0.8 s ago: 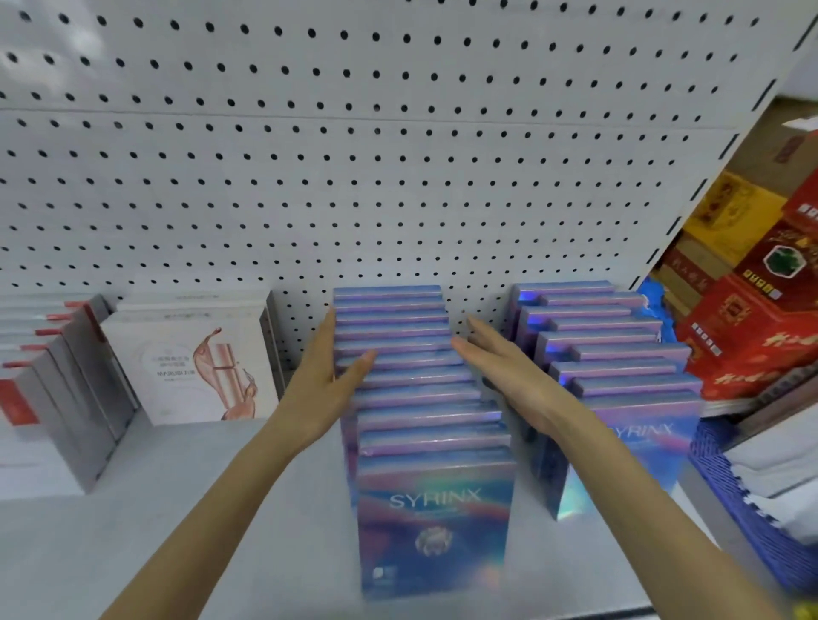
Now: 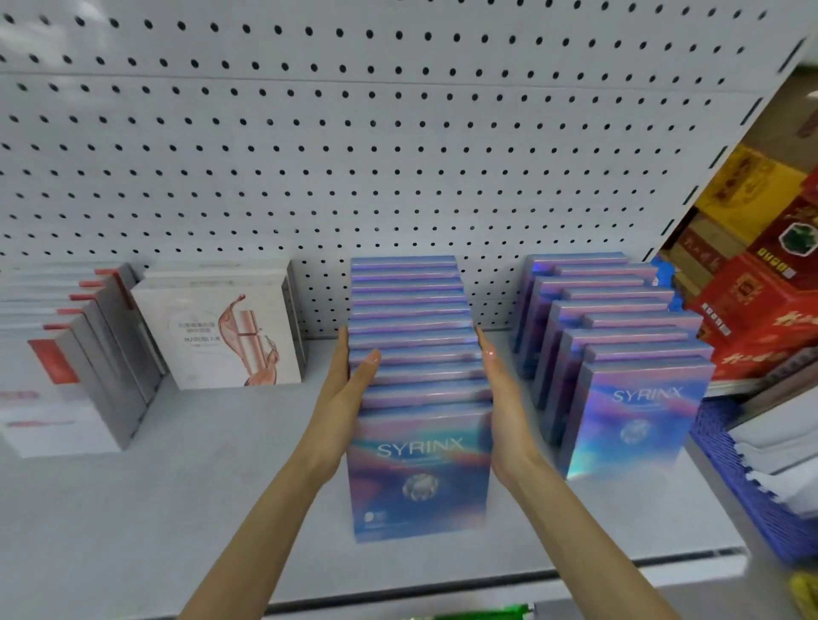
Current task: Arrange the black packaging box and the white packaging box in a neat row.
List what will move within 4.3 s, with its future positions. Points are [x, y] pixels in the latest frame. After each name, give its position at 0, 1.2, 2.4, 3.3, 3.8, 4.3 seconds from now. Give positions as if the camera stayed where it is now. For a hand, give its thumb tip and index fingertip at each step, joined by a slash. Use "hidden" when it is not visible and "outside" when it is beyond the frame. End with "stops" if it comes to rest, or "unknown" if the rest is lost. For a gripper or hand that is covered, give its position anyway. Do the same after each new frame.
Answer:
long row of iridescent blue SYRINX boxes: [414, 384] [420, 381] [366, 382] stops
short row of iridescent blue SYRINX boxes: [611, 358] [611, 358] [590, 364] [579, 363] stops
left hand: [373, 354]/[362, 315] [395, 436]/[397, 366] [599, 396]/[569, 304] [600, 304]/[541, 262] [592, 278]/[533, 255] [589, 289]/[528, 271]
right hand: [476, 346]/[460, 325] [444, 429]/[491, 361] [655, 376]/[679, 308] [663, 271]/[628, 268] [615, 265]/[606, 262] [648, 276]/[603, 290]

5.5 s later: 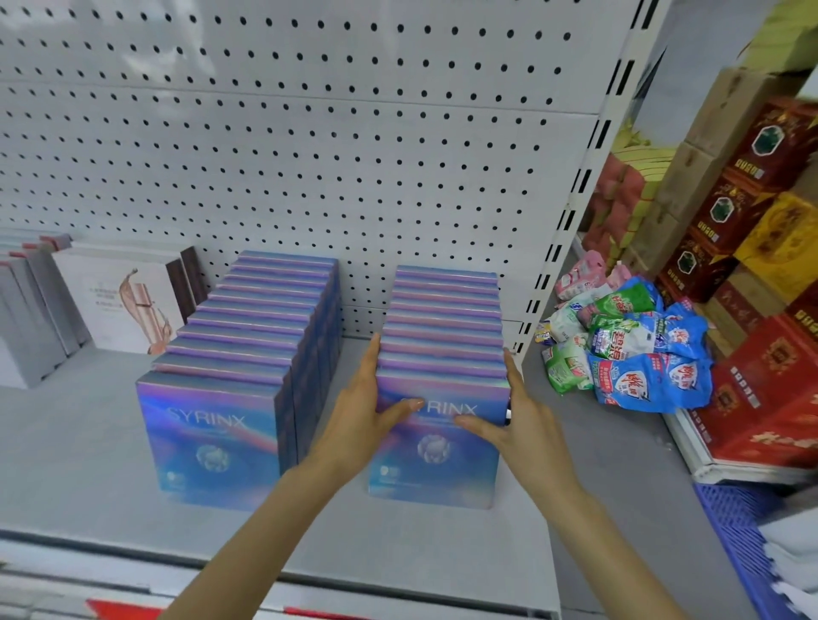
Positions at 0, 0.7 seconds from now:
left hand: [423, 400]/[384, 333] [412, 422]/[400, 344]

